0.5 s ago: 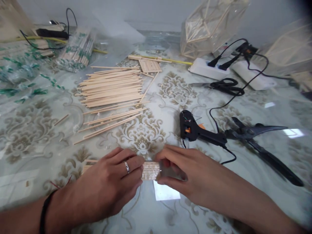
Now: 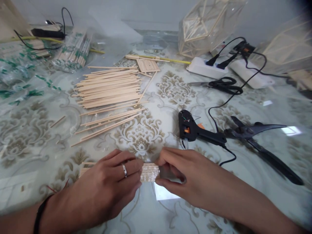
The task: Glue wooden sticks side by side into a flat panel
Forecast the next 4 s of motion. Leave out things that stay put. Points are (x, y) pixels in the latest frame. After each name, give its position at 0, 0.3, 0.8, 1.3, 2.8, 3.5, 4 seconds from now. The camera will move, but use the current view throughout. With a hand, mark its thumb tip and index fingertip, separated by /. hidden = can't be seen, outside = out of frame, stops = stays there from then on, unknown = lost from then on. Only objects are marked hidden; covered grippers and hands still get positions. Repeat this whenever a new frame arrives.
flat panel of wooden sticks: (120, 172) (120, 172) (120, 172) (120, 172) (134, 181) (141, 194) (125, 167)
left hand: (139, 181)/(146, 178) (138, 181)/(144, 178) (139, 179)/(151, 169) (138, 176)/(143, 175) (120, 197)/(150, 195) (142, 216)/(149, 218) (123, 195)/(124, 210)
right hand: (160, 177)/(168, 177) (160, 177)/(169, 177) (159, 180)/(170, 179) (159, 181)/(170, 179) (156, 164)/(155, 174) (155, 161)/(129, 159) (155, 147)/(145, 140)

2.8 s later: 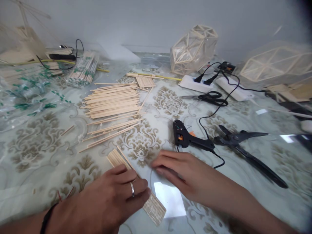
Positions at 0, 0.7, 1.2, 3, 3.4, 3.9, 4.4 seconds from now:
flat panel of wooden sticks: (135, 184) (141, 194) (127, 170) (111, 177) (114, 175) (115, 171) (117, 170)
black hot glue gun: (190, 139) (190, 139) (190, 139) hidden (148, 188) (144, 198) (147, 199)
left hand: (123, 199)/(150, 196) (143, 215)/(149, 217) (125, 196)/(126, 210) (97, 183)/(106, 178) (102, 189)/(114, 175) (104, 184)/(116, 179) (104, 185)/(116, 179)
right hand: (154, 167)/(154, 177) (154, 165)/(131, 162) (153, 152)/(144, 146) unknown

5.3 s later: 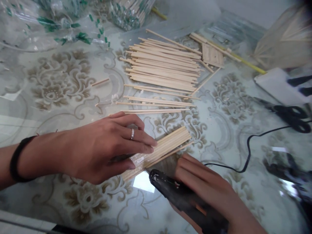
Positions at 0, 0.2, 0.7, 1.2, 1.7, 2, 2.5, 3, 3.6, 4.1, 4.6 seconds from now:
black hot glue gun: (187, 200) (188, 199) (191, 198) (195, 197) (197, 197) (197, 197) (195, 197) (216, 175) (222, 178) (224, 180) (220, 174)
left hand: (138, 160)/(153, 155) (137, 161)/(153, 155) (137, 161)/(154, 154) (136, 159)/(155, 153) (136, 159)/(157, 153) (135, 158)/(159, 155) (128, 153)/(160, 156) (124, 149)/(151, 157) (126, 148)/(143, 159) (126, 145)/(146, 154) (124, 143)/(137, 154)
right hand: (175, 182)/(176, 196) (176, 180)/(176, 195) (180, 180)/(179, 194) (181, 180)/(184, 195) (181, 179)/(183, 191) (183, 179)/(185, 194) (182, 182)/(186, 193) (189, 167)/(196, 168) (189, 169)/(190, 165) (193, 169)/(188, 162) (190, 165)/(194, 165)

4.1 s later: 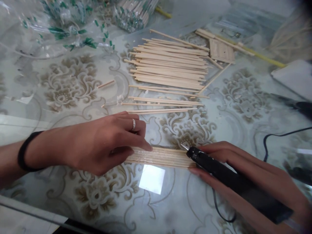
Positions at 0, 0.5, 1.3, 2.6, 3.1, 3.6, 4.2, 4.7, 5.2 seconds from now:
flat panel of wooden sticks: (159, 157) (155, 153) (155, 152) (151, 153) (149, 153) (154, 152) stops
black hot glue gun: (235, 182) (230, 175) (233, 178) hidden hidden (230, 178) (229, 177) (229, 176) (224, 173)
left hand: (132, 145)/(152, 154) (130, 143)/(143, 153) (128, 141)/(146, 150) (119, 157)/(134, 148) (122, 156)/(126, 153) (138, 153)/(134, 153) (138, 151)/(135, 151) (139, 152)/(136, 150) (143, 154)/(150, 151)
right hand: (201, 171)/(196, 163) (197, 165)/(202, 166) (196, 167)/(199, 165) unknown

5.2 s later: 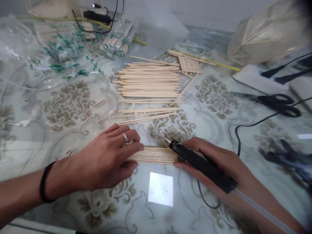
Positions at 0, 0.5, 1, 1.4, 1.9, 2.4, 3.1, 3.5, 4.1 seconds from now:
flat panel of wooden sticks: (146, 155) (149, 167) (161, 197) (159, 181) (160, 182) (161, 180) (164, 178) (152, 176) (151, 177)
black hot glue gun: (201, 164) (207, 163) (232, 144) (236, 143) (212, 153) (203, 166) (196, 179) (185, 182) (184, 182)
left hand: (136, 158)/(141, 155) (132, 163)/(151, 163) (158, 210)/(154, 180) (124, 181)/(134, 174) (125, 163)/(131, 159) (126, 166)/(135, 164) (128, 165)/(141, 168) (129, 165)/(131, 172) (127, 165)/(129, 177)
right hand: (178, 162)/(185, 164) (187, 176)/(194, 166) (210, 145)/(208, 147) (212, 143)/(218, 153) (192, 154)/(197, 156) (178, 167)/(194, 171) (172, 181)/(190, 181) (161, 181)/(178, 181) (159, 179)/(178, 180)

